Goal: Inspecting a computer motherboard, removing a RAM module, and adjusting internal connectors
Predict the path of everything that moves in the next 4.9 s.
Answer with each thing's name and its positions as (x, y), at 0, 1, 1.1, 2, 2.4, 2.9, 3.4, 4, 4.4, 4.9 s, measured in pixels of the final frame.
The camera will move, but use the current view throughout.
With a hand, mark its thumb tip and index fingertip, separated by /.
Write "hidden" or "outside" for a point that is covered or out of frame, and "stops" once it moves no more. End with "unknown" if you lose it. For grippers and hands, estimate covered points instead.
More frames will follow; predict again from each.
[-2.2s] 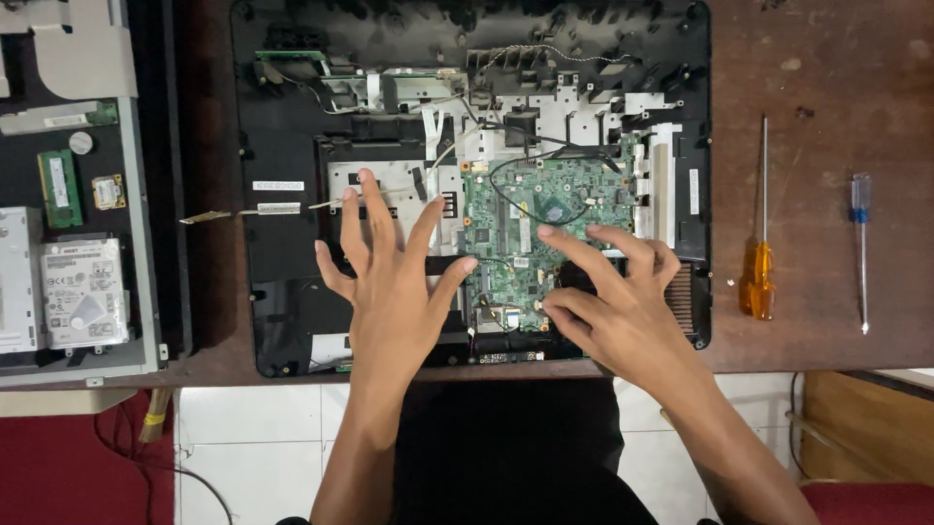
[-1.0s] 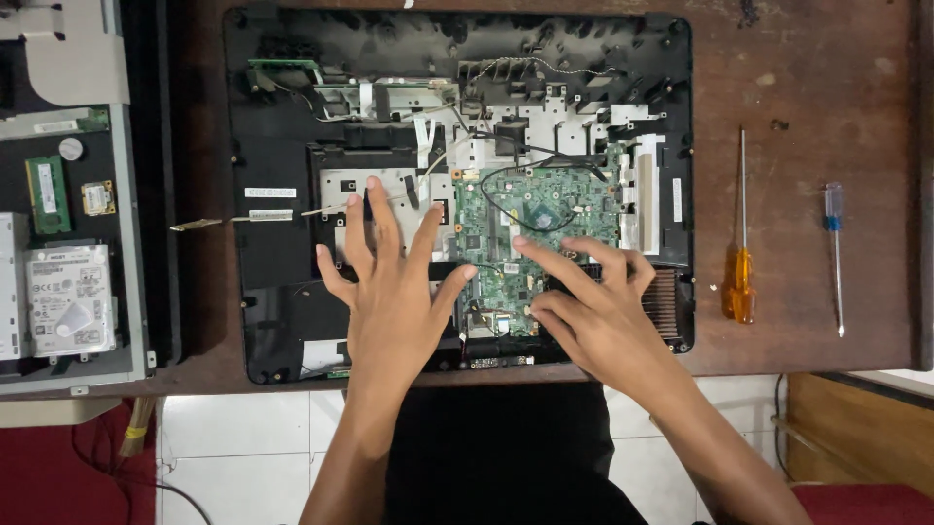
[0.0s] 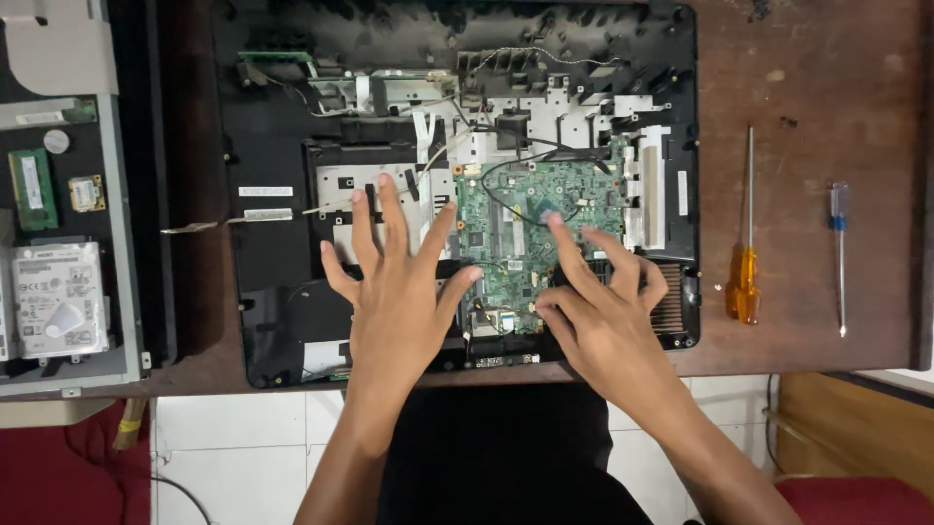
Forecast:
thin black cable with small white connector: (533, 306) (535, 307) (534, 308) (536, 279) (533, 274) (537, 281) (542, 277) (537, 279) stops
left hand: (478, 267)/(453, 209) (479, 270)/(458, 211) (479, 269)/(458, 212) (479, 270)/(456, 210) (484, 275)/(473, 259) (515, 309)/(529, 287) (526, 315)/(527, 290) (529, 318)/(529, 295) stops
right hand: (541, 305)/(554, 318) (547, 315)/(545, 309) (544, 320)/(548, 313) (542, 281)/(544, 281) (539, 276)/(540, 279) (556, 276)/(537, 271) (552, 279)/(558, 284) (550, 279)/(551, 281) (551, 271)/(553, 276) (546, 275)/(541, 275)

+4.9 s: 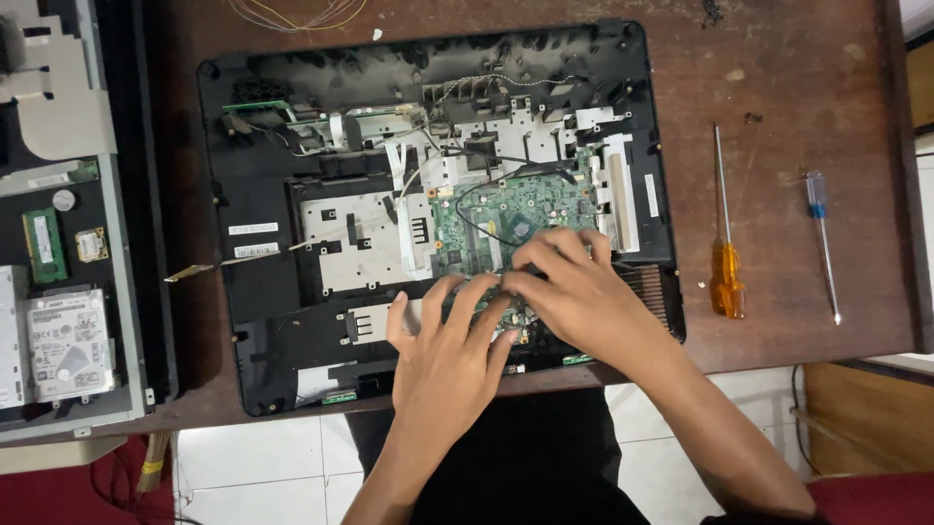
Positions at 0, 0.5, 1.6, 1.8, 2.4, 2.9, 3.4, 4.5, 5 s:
thin black cable with small white connector: (506, 292) (506, 292) (515, 287) (519, 286) (511, 291) hidden hidden (525, 285) (525, 292)
left hand: (513, 328)/(500, 300) (511, 326)/(500, 313) (514, 326)/(504, 302) (514, 325)/(504, 304) (514, 325)/(501, 307) (517, 326)/(500, 306) (515, 325)/(498, 307) (508, 297)/(512, 289) (510, 298)/(517, 292)
right hand: (520, 285)/(515, 285) (535, 281)/(524, 285) (525, 291)/(525, 276) (530, 290)/(526, 275) (535, 291)/(516, 287) (542, 290)/(524, 290) (532, 284)/(518, 289) (538, 296)/(530, 271) (539, 293)/(522, 271)

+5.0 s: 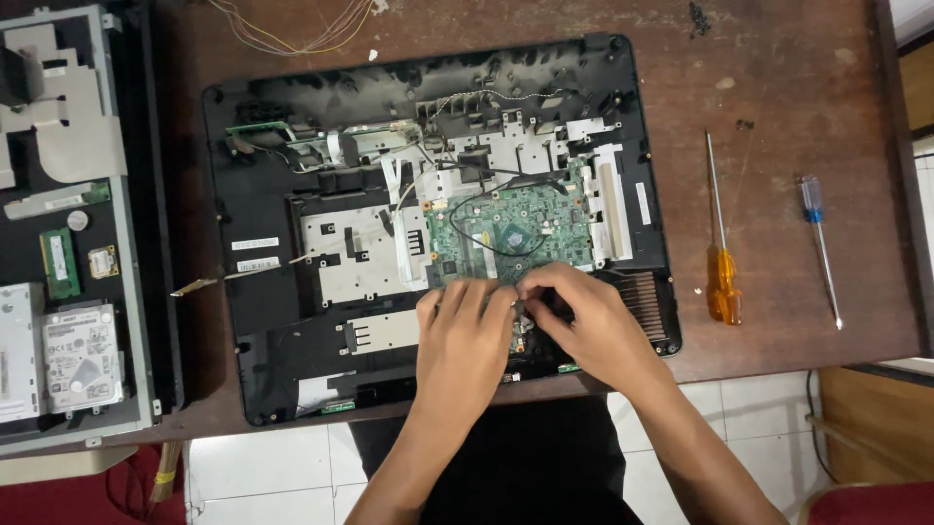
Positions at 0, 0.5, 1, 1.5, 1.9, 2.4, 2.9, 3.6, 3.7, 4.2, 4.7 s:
left hand: (506, 308)/(510, 303) (505, 305)/(507, 306) (498, 299)/(506, 306) (495, 289)/(500, 298) (491, 291)/(506, 296) (487, 291)/(499, 297) (489, 286)/(490, 306) (503, 300)/(494, 311) (498, 302)/(491, 312) (499, 308)/(494, 316) (500, 306)/(497, 308)

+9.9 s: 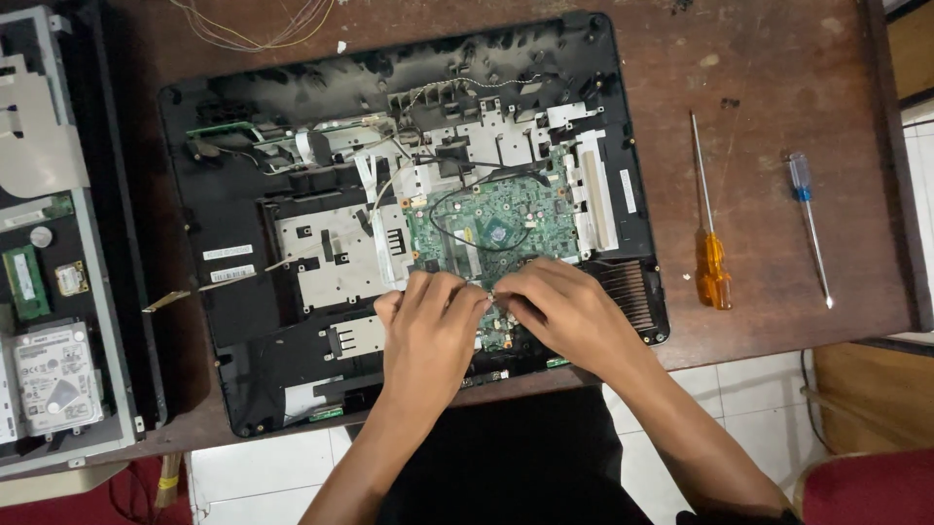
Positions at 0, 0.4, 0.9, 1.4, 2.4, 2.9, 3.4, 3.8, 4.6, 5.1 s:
left hand: (481, 296)/(480, 303) (480, 295)/(481, 304) (481, 298)/(482, 306) (496, 326)/(491, 318) (476, 297)/(481, 305) (494, 316)/(484, 304) (479, 308)/(476, 301) (473, 308)/(478, 304) (476, 296)/(464, 307) (515, 343)/(476, 317)

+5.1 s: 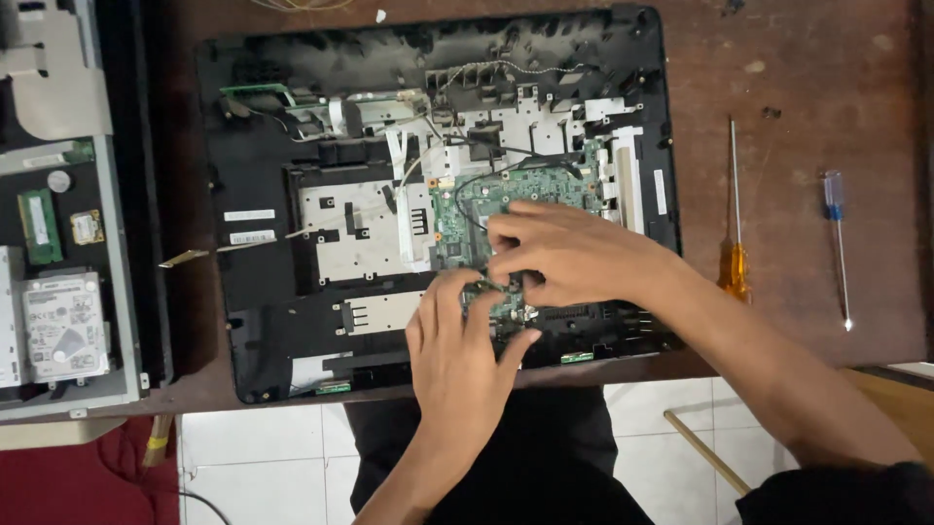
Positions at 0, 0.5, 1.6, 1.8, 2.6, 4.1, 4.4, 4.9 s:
left hand: (533, 331)/(497, 300) (522, 333)/(505, 299) (515, 341)/(511, 304) (509, 343)/(511, 302) (501, 342)/(492, 312) (506, 349)/(507, 290) (498, 342)/(509, 295) (495, 336)/(510, 291)
right hand: (531, 275)/(521, 283) (528, 284)/(520, 287) (528, 280)/(529, 288) (532, 284)/(528, 290) (537, 283)/(529, 291) (530, 301)/(551, 287) stops

